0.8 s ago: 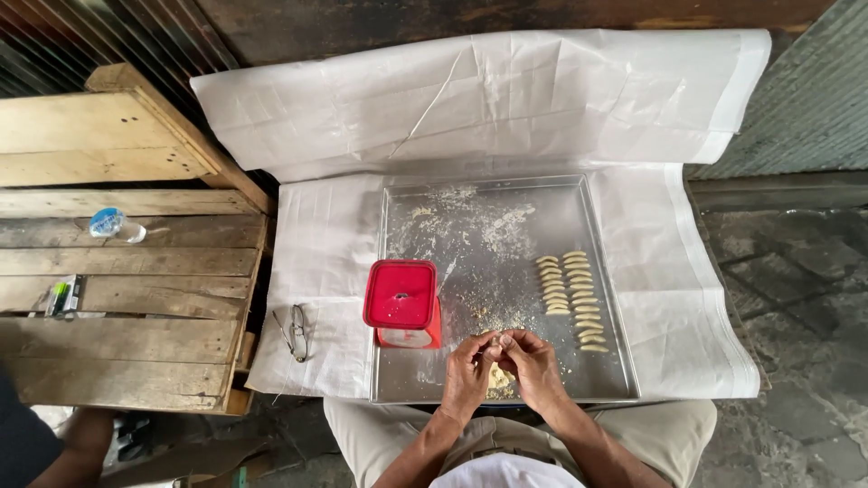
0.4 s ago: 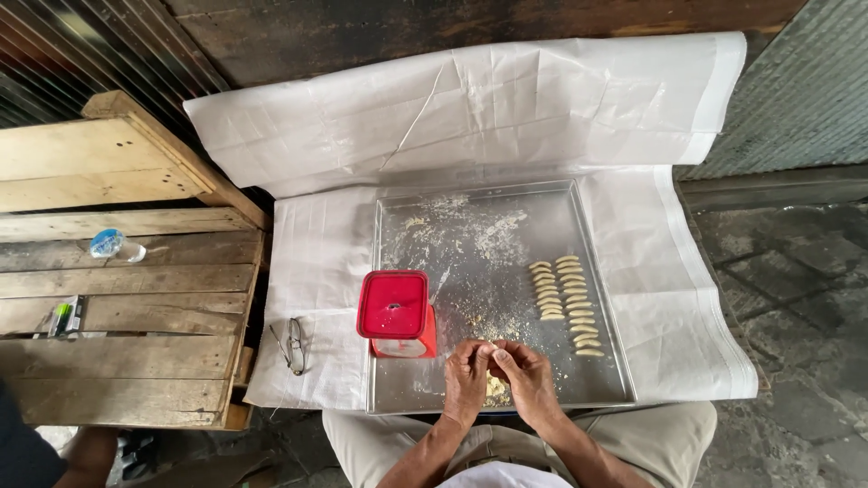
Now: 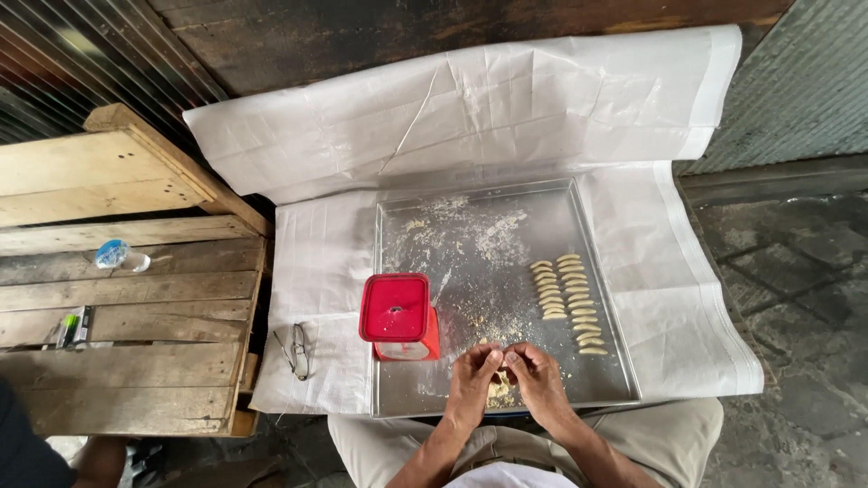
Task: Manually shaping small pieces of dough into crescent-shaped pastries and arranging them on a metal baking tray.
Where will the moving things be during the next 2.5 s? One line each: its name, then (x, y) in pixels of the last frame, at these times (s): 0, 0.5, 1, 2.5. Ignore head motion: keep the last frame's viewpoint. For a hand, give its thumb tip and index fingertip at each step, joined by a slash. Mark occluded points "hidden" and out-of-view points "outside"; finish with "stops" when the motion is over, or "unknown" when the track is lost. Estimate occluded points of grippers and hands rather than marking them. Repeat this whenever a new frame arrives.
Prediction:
small piece of pale dough: (500, 363) (494, 361) (502, 344) (507, 353)
left hand: (502, 350)/(504, 355) (484, 350)/(497, 369) (496, 355)/(496, 340) (506, 359)/(503, 336)
right hand: (507, 355)/(502, 360) (497, 361)/(496, 355) (508, 349)/(507, 338) (508, 365)/(503, 354)

